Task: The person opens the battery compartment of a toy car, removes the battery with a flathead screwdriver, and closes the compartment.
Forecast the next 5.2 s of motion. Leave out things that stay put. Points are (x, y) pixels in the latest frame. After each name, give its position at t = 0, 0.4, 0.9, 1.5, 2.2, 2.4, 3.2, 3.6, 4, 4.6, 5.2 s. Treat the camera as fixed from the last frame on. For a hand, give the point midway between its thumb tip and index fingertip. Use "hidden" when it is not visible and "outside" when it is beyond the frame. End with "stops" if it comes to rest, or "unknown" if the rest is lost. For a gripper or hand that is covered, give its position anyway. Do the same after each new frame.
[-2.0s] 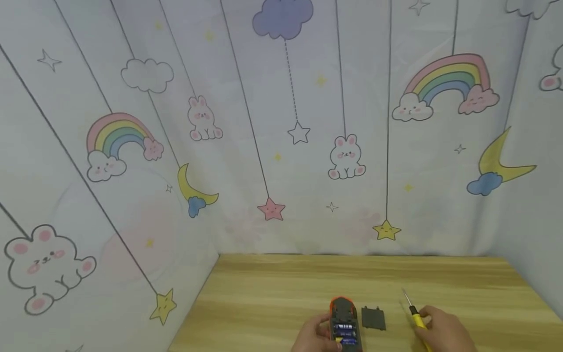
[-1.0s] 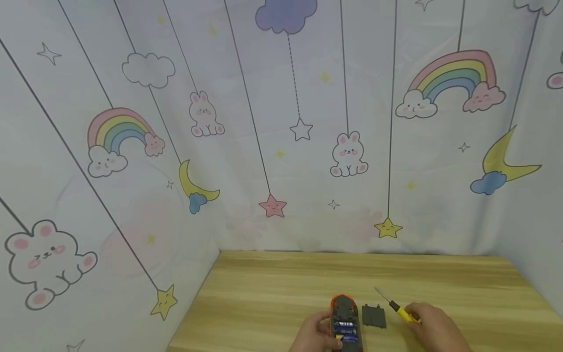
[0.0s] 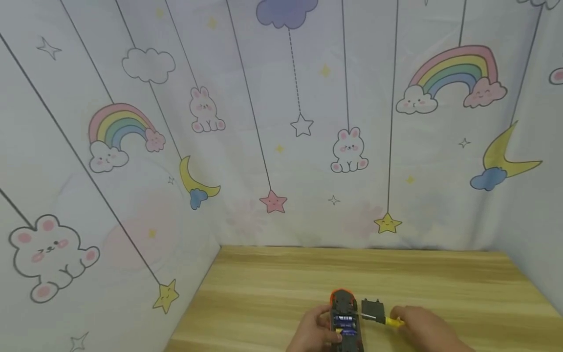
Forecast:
yellow-handled screwdriver: (390, 322) (385, 318) (379, 312) (368, 310) (370, 312) (365, 314) (369, 312) (384, 318) (386, 321) (385, 316) (378, 316)
right hand: (387, 323) (383, 320) (380, 311) (371, 300) (376, 306) (371, 311) (374, 308) (386, 319) (385, 321) (385, 317) (382, 317)

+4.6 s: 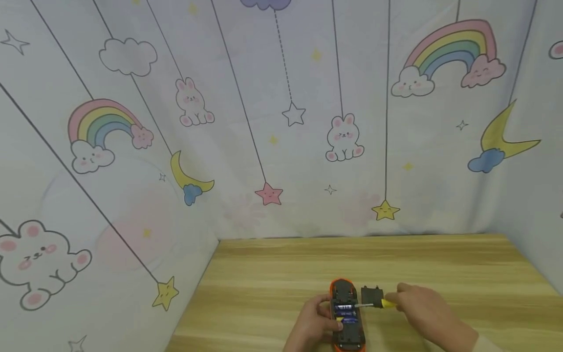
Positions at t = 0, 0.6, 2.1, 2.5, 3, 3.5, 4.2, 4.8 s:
yellow-handled screwdriver: (384, 303) (377, 304) (383, 307) (387, 314) (387, 316) (389, 312) (384, 311) (374, 310)
right hand: (384, 304) (381, 305) (385, 306) (389, 315) (386, 317) (388, 313) (383, 310) (377, 304)

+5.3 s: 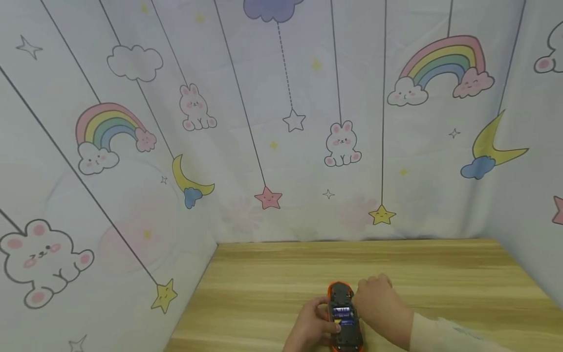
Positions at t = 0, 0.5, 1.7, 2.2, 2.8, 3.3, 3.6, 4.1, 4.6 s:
yellow-handled screwdriver: hidden hidden (385, 319) (384, 318) (386, 311) (398, 304) (403, 303) (414, 303) (425, 305)
right hand: (362, 304) (363, 311) (384, 320) (384, 320) (386, 315) (395, 306) (400, 306) (410, 307) (418, 310)

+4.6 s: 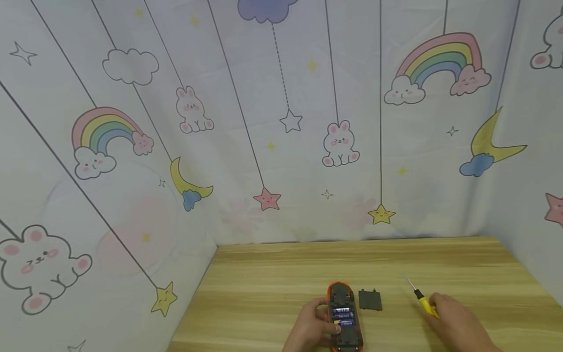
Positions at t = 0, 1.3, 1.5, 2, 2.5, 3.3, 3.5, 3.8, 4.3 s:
right hand: (419, 309) (419, 316) (415, 305) (377, 305) (354, 312) (348, 315) stops

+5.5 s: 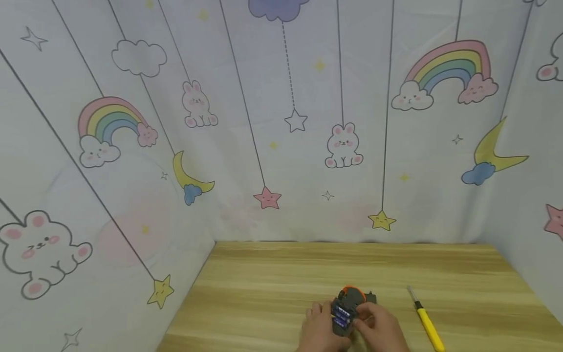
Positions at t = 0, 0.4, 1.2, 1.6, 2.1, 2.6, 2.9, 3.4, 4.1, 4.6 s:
blue AA battery: (343, 311) (343, 312) (342, 310) (342, 307) (341, 306) (344, 307) (352, 306) (368, 305) (387, 302) (394, 307)
right hand: (348, 313) (345, 312) (345, 308) (341, 304) (337, 301) (338, 305) (347, 306) (364, 306) (380, 304) (388, 308)

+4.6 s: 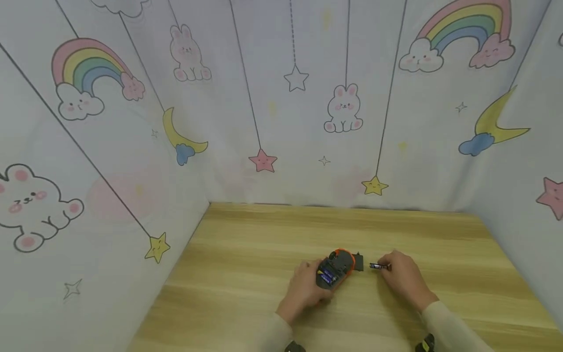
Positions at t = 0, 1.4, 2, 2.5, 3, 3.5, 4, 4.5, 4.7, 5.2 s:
right hand: (373, 267) (375, 268) (373, 265) (362, 260) (350, 264) (335, 267) (328, 272) (327, 272) (327, 271) (329, 265)

